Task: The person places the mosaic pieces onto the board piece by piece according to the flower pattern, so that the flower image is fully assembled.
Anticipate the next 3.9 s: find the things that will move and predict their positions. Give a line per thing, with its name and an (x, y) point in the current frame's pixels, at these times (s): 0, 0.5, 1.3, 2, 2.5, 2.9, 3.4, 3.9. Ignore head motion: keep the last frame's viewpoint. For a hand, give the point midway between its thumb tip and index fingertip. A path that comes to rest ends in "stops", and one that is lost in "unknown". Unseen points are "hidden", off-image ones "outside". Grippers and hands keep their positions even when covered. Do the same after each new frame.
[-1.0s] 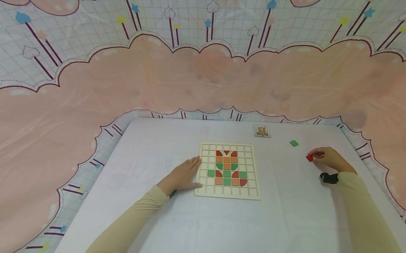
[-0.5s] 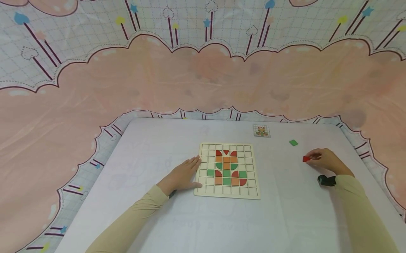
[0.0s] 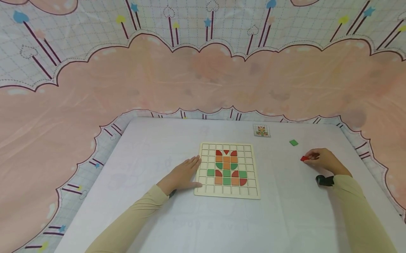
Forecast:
red quarter-circle mosaic piece: (304, 159) (304, 159) (305, 160) (284, 156) (253, 160) (232, 169) (214, 178) (211, 179)
right hand: (300, 161) (296, 160) (301, 163) (281, 158) (251, 161) (230, 170) (212, 180) (209, 181)

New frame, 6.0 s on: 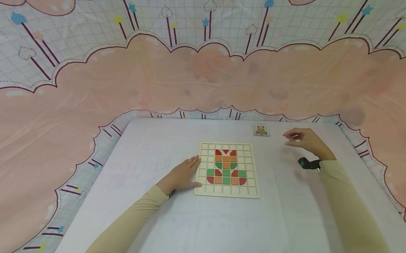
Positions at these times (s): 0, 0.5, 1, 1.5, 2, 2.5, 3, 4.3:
green square mosaic piece: (293, 142) (293, 141) (293, 142) (292, 144) (292, 146) (291, 147) (272, 154) (226, 189)
right hand: (279, 140) (288, 140) (288, 143) (288, 145) (289, 147) (287, 149) (268, 155) (222, 191)

